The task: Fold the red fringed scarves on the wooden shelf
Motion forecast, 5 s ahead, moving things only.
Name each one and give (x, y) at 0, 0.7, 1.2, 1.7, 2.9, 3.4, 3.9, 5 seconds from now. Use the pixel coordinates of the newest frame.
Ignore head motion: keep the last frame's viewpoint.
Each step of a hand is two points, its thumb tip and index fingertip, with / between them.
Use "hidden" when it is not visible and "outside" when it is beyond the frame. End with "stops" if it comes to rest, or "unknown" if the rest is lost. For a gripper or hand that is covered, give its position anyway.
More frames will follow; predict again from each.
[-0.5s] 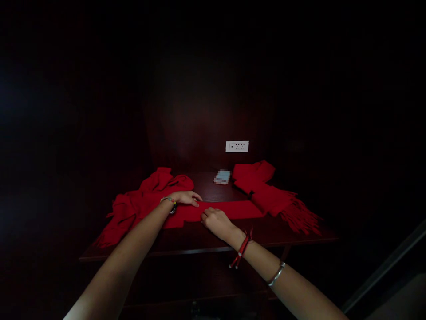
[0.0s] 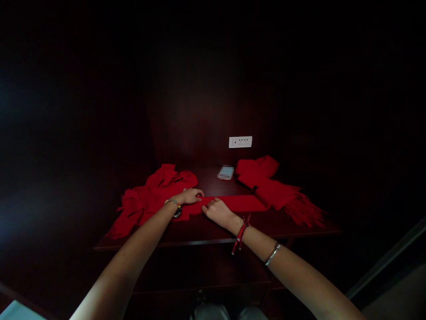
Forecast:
red fringed scarf: (208, 204) (206, 204) (206, 198) (249, 174) (209, 204) stops
left hand: (201, 200)/(204, 197) (199, 200)/(198, 199) (201, 194)/(201, 195) (258, 156)/(261, 153) (173, 200)/(173, 190) (171, 199)/(173, 192) (168, 193)/(177, 184) (164, 194)/(167, 190)
right hand: (209, 211)/(206, 211) (205, 214)/(203, 214) (207, 203)/(204, 201) (279, 166)/(272, 163) (231, 201)/(224, 192) (234, 204)/(226, 201) (236, 203)/(231, 203) (239, 207)/(233, 207)

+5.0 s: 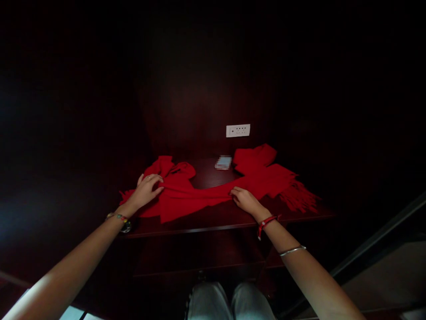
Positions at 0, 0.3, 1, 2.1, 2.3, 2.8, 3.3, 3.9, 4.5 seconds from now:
left hand: (161, 186)/(164, 182) (163, 192)/(164, 182) (125, 179)/(128, 181) (168, 203)/(178, 204) (171, 204)/(183, 203) (173, 205)/(187, 204) (174, 210)/(189, 209) (205, 198)/(206, 192) (203, 203)/(202, 192)
right hand: (235, 196)/(230, 196) (242, 195)/(236, 196) (234, 197)/(231, 195) (236, 198)/(227, 195) (235, 198)/(225, 193) (231, 197)/(227, 197) (232, 197)/(227, 196) (229, 196)/(221, 189) (227, 192)/(229, 184)

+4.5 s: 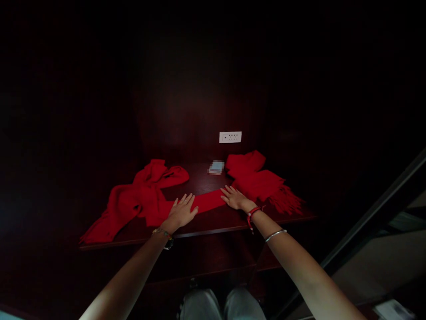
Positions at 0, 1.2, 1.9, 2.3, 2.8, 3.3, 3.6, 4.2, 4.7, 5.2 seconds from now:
red fringed scarf: (210, 201) (204, 200) (203, 198) (200, 181) (248, 183) (243, 181) (229, 189) (228, 190) (229, 195) (218, 200)
left hand: (197, 208)/(195, 197) (187, 205)/(189, 199) (187, 200)/(192, 197) (202, 172)/(205, 166) (259, 160)/(263, 157) (246, 184)/(243, 174) (206, 207)/(212, 199) (198, 190)/(203, 182) (191, 207)/(195, 202) (173, 206)/(175, 195)
right hand: (221, 197)/(222, 189) (205, 213)/(203, 213) (200, 210)/(199, 212) (217, 184)/(209, 178) (278, 166)/(274, 165) (276, 176)/(271, 173) (271, 178)/(268, 178) (273, 179)/(271, 180) (274, 179)/(272, 180) (242, 193)/(234, 187)

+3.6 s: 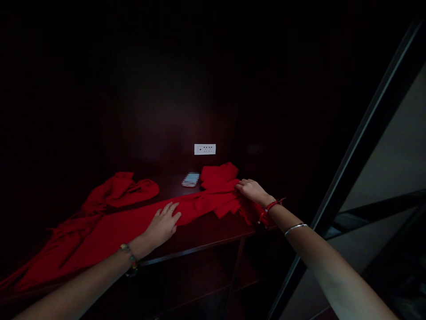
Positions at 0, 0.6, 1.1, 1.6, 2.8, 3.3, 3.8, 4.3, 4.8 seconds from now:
red fringed scarf: (200, 204) (200, 205) (199, 210) (187, 218) (179, 218) (176, 216) (179, 216) (181, 215) (170, 219)
left hand: (174, 226)/(181, 217) (167, 206)/(173, 198) (155, 228)/(162, 222) (133, 228)/(138, 215) (95, 223)/(97, 222) (53, 227)/(70, 219) (125, 226)/(135, 223) (97, 237)/(114, 230) (108, 233)/(119, 232)
right hand: (240, 190)/(238, 190) (242, 191)/(241, 192) (244, 191)/(242, 191) (211, 208)/(203, 202) (200, 215)/(198, 215) (203, 214)/(203, 216) (205, 214)/(204, 215) (208, 217)/(206, 217) (180, 226)/(175, 214)

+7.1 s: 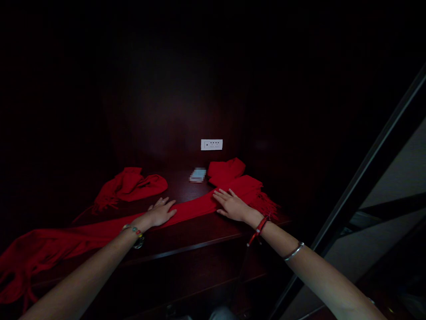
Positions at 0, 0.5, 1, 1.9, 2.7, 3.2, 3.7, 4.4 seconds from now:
red fringed scarf: (201, 205) (202, 205) (196, 207) (201, 202) (187, 209) (210, 177) (238, 187) (232, 187)
left hand: (176, 211)/(175, 201) (196, 204)/(196, 201) (192, 202)/(191, 203) (190, 201)/(192, 199) (183, 206)/(182, 206) (209, 165)/(211, 161) (246, 171)/(246, 169) (189, 216)/(197, 203)
right hand: (219, 209)/(213, 195) (215, 207)/(211, 205) (207, 209)/(201, 206) (192, 217)/(191, 217) (196, 212)/(194, 212) (225, 175)/(220, 170) (259, 180)/(253, 175) (249, 182)/(243, 181)

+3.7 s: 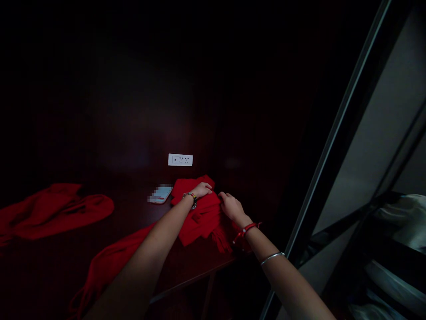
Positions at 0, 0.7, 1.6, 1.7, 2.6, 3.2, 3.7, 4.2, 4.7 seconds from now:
red fringed scarf: (203, 211) (194, 212) (192, 216) (191, 216) (191, 217) (190, 220) stops
left hand: (212, 192)/(214, 190) (130, 257)/(148, 235) (125, 247)/(130, 226) (113, 249)/(122, 233) (48, 274)/(64, 268) (71, 264)/(76, 253) (77, 266)/(87, 240) (81, 246)/(88, 240) (62, 268)/(74, 262)
right hand: (224, 203)/(219, 197) (214, 206)/(208, 204) (159, 240)/(153, 232) (162, 240)/(157, 236) (163, 240)/(160, 241) (162, 242)/(159, 242) stops

